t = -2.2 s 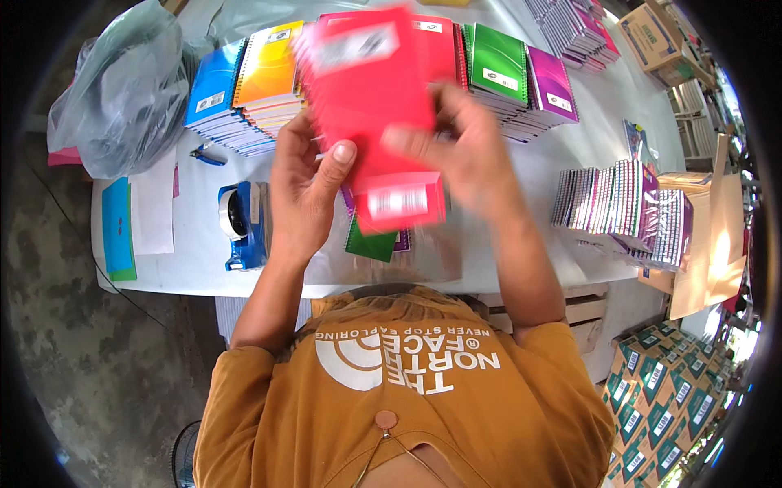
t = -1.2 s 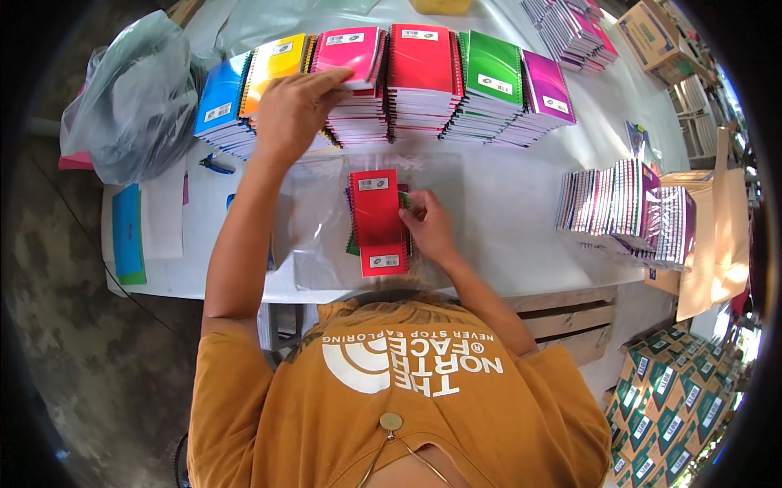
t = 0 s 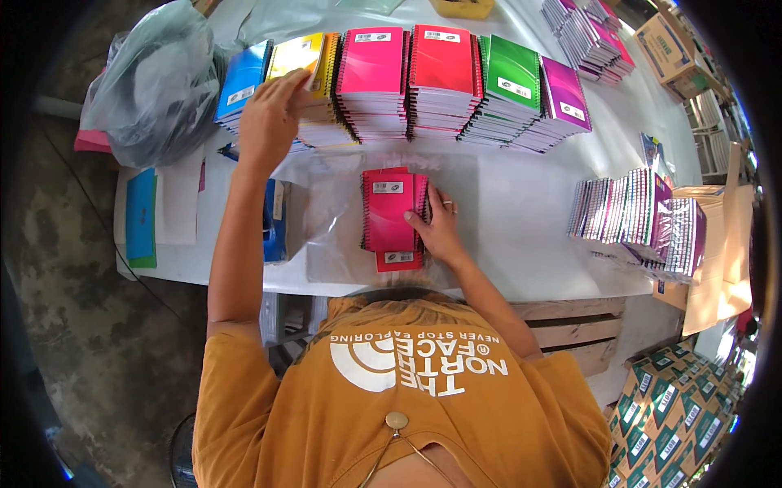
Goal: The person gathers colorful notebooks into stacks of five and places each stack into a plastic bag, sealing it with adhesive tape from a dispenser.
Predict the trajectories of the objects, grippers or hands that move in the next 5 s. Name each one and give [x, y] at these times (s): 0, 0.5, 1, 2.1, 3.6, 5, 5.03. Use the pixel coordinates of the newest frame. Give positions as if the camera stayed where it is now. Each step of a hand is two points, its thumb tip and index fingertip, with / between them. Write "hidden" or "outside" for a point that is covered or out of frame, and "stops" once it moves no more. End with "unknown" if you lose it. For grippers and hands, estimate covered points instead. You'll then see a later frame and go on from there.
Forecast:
pink spiral notebook: [390, 212] [391, 212] [391, 212] [369, 203] hidden hidden hidden
yellow spiral notebook: [297, 63] [312, 79] [388, 218] hidden hidden hidden hidden
blue spiral notebook: [243, 78] [243, 78] [243, 78] [393, 224] [380, 282] [384, 236] [381, 221]
bundle of assorted spiral notebooks: [395, 217] [396, 218] [396, 218] [388, 221] [389, 262] [386, 221] [383, 217]
left hand: [308, 92]/[304, 74] [326, 154]/[322, 125] [303, 156]/[289, 121] [384, 254]/[376, 217] [379, 300]/[356, 243] [387, 268]/[381, 230] [390, 259]/[383, 230]
right hand: [406, 216]/[430, 183] [434, 197]/[428, 183] [406, 212]/[424, 183] [385, 243]/[403, 195] [387, 297]/[414, 235] [390, 263]/[408, 229] [390, 255]/[406, 228]

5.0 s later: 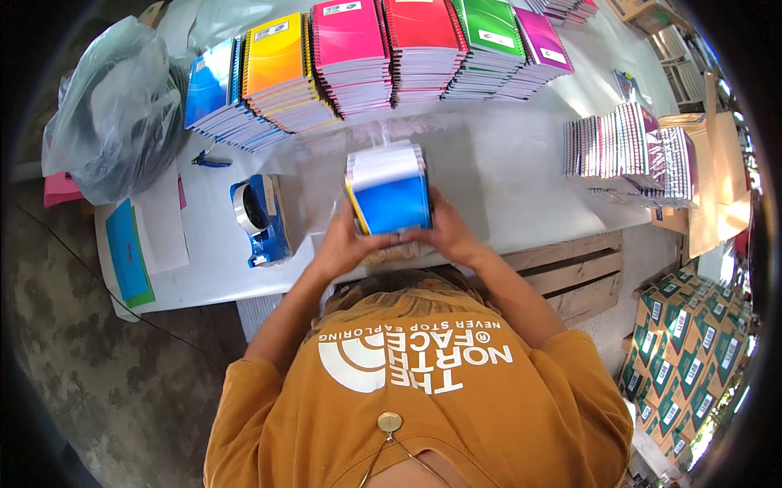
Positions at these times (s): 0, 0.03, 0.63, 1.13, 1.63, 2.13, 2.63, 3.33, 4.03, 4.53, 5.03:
blue spiral notebook: [393, 206] [388, 191] [394, 180] [397, 183] [391, 183] [394, 184] [394, 184] [394, 184] [394, 184] [394, 184] [382, 188]
left hand: [398, 239]/[382, 202] [400, 230]/[385, 202] [400, 207]/[388, 208] [347, 169]/[335, 152] [343, 180]/[325, 159] [339, 201]/[309, 187] [338, 206]/[324, 188] [373, 243]/[392, 256] [335, 212]/[336, 219] [380, 207]/[373, 207] [390, 190]/[372, 150]
right hand: [400, 234]/[409, 196] [399, 226]/[406, 196] [401, 206]/[420, 207] [402, 172]/[419, 149] [406, 172]/[418, 152] [443, 190]/[449, 168] [445, 185]/[468, 164] [452, 217]/[455, 232] [452, 174]/[457, 171] [422, 182]/[432, 191] [387, 200]/[390, 196]

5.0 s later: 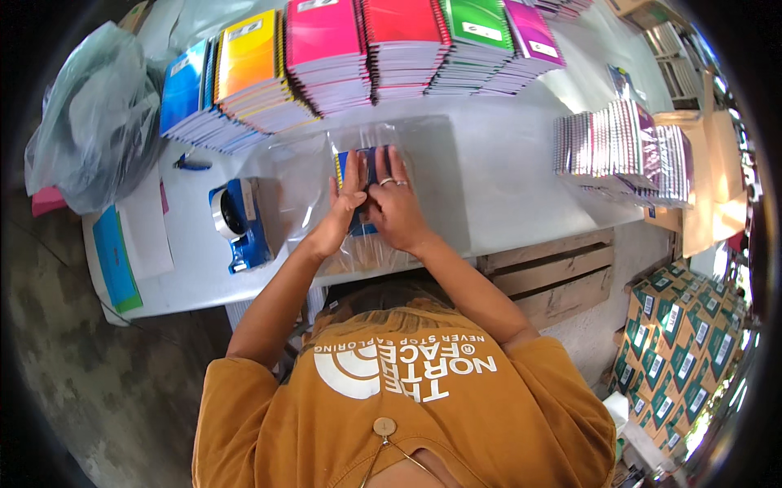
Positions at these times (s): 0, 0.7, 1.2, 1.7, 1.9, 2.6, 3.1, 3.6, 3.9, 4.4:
blue spiral notebook: [364, 189] [351, 187] [343, 186] [363, 185] [362, 189] [362, 194] [369, 194] hidden hidden hidden
bundle of assorted spiral notebooks: [367, 189] [357, 176] [348, 186] [362, 186] [361, 190] [360, 193] [368, 192] [363, 164] [373, 167] [360, 166]
clear plastic wrapping sheet: [369, 195] [361, 188] [352, 197] [367, 192] [365, 199] [366, 204] [369, 195] [363, 164] [373, 168] [360, 166]
left hand: [371, 192]/[352, 150] [362, 194]/[339, 150] [371, 261]/[375, 229] [217, 252]/[229, 244] [229, 242]/[240, 242] [344, 186]/[333, 200] [348, 183]/[315, 156] [394, 192]/[354, 157] [365, 179]/[302, 138] [358, 202]/[361, 180]
right hand: [369, 201]/[372, 198] [346, 198]/[350, 195] [351, 204]/[355, 203] [379, 203]/[358, 171] [383, 204]/[357, 164] [379, 206]/[352, 162] [370, 189]/[389, 132] [369, 162]/[383, 120] [374, 191]/[355, 166] [376, 178]/[365, 164]

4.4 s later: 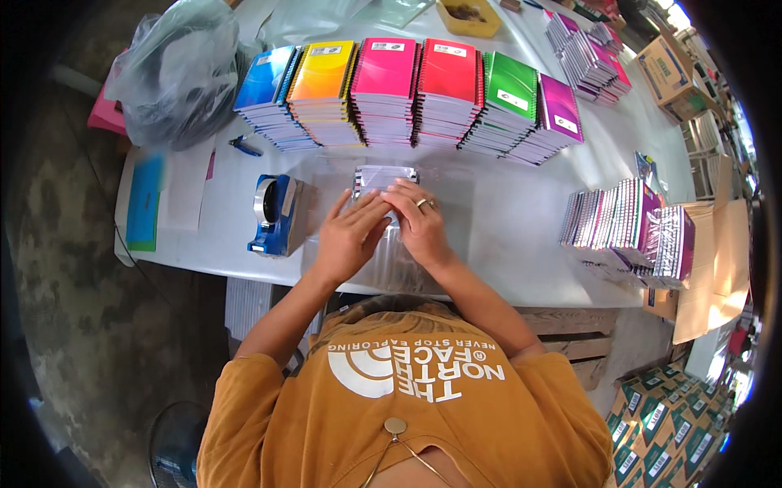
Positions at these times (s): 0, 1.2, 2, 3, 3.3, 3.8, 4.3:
bundle of assorted spiral notebooks: [386, 190] [388, 193] [371, 188] [376, 202] stops
clear plastic wrapping sheet: [386, 190] [388, 193] [362, 192] [376, 202] stops
left hand: [376, 220]/[383, 202] [370, 192]/[379, 213] [371, 234]/[366, 215] [361, 225]/[350, 205] [398, 237]/[371, 199] [370, 187]/[363, 163] [259, 230]/[256, 223]
right hand: [396, 205]/[390, 189] [398, 206]/[395, 202] [399, 215]/[418, 142] [383, 190]/[393, 165] [386, 193]/[402, 163] [380, 220]/[374, 196] [382, 214]/[380, 215]

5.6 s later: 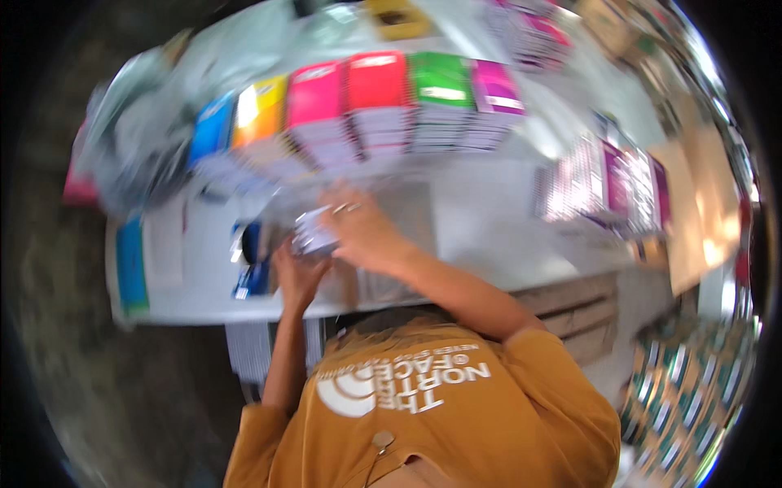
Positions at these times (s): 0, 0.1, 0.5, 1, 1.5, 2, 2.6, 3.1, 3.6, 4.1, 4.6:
blue tape dispenser: [252, 259] [252, 259] [252, 259] [252, 259] [252, 259] [252, 259] [232, 252] [200, 247] stops
bundle of assorted spiral notebooks: [318, 232] [320, 240] [619, 158] [578, 165] [643, 189] [665, 187] stops
clear plastic wrapping sheet: [318, 232] [320, 240] [619, 158] [578, 165] [636, 187] hidden hidden hidden hidden hidden hidden
stack of wrapped notebook packs: [605, 187] [605, 187] [605, 187] [609, 196] [629, 197] stops
purple spiral notebook: [496, 88] [496, 88] [496, 88] [496, 88] [496, 88] [496, 88] [496, 88] [498, 89] [555, 119] [429, 213] [359, 236]
green spiral notebook: [441, 79] [441, 79] [441, 79] [441, 79] [441, 79] [441, 79] [441, 79] [441, 79] [441, 73] [347, 95] [335, 236]
left hand: [328, 261]/[301, 241] [338, 266]/[324, 229] [582, 157]/[631, 136] [529, 153]/[527, 158] [601, 194]/[563, 184] [474, 232]/[463, 209] [251, 274]/[224, 278] [326, 267]/[304, 240] [451, 119]/[455, 90] [347, 129]/[337, 110] [338, 266]/[324, 243]
right hand: [341, 240]/[324, 220] [355, 238]/[339, 211] [622, 225]/[644, 198] [670, 209]/[666, 201] [684, 208]/[686, 206] [625, 226]/[631, 212] [424, 236]/[436, 204] [496, 95]/[508, 98] [568, 124]/[566, 119] [445, 214]/[438, 203] [374, 241]/[383, 227]

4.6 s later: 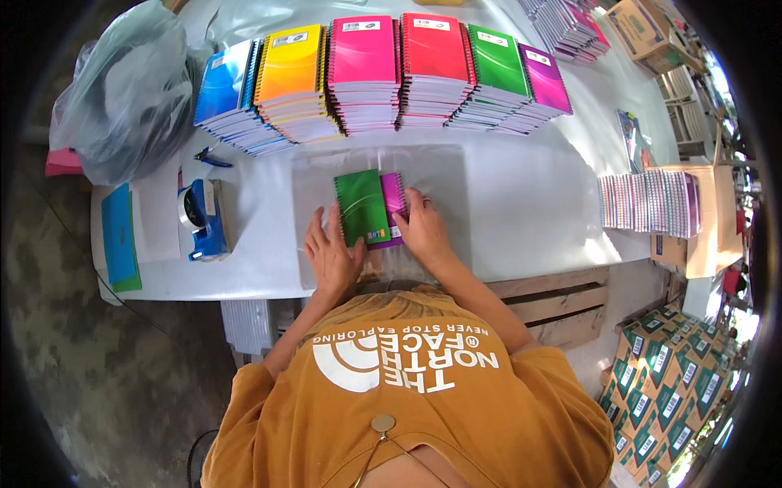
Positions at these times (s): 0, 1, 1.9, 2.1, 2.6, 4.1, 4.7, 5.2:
purple spiral notebook: [391, 210] [397, 226] stops
red spiral notebook: [435, 46] [507, 73] [399, 221] [368, 210] [367, 244] stops
pink spiral notebook: [363, 50] [361, 44] [339, 208] [339, 208] [339, 208] hidden hidden hidden
yellow spiral notebook: [290, 62] [290, 62] [290, 62] [290, 62] [287, 46] [336, 204] [336, 204] hidden
blue spiral notebook: [224, 82] [224, 82] [224, 82] [224, 82] [224, 82] [232, 78] [226, 81] [341, 191]
left hand: [358, 238]/[344, 213] [322, 80]/[320, 54] [343, 212]/[328, 178] [328, 148]/[307, 105] [267, 86]/[267, 69] [238, 97]/[215, 83] [218, 95]/[201, 105] [342, 216]/[313, 188]
right hand: [398, 212]/[408, 198] [501, 114]/[505, 101] [407, 204]/[393, 192] [405, 199]/[375, 198] [410, 178]/[386, 161] [399, 205]/[402, 181] [403, 191]/[406, 170] [395, 184]/[410, 173]

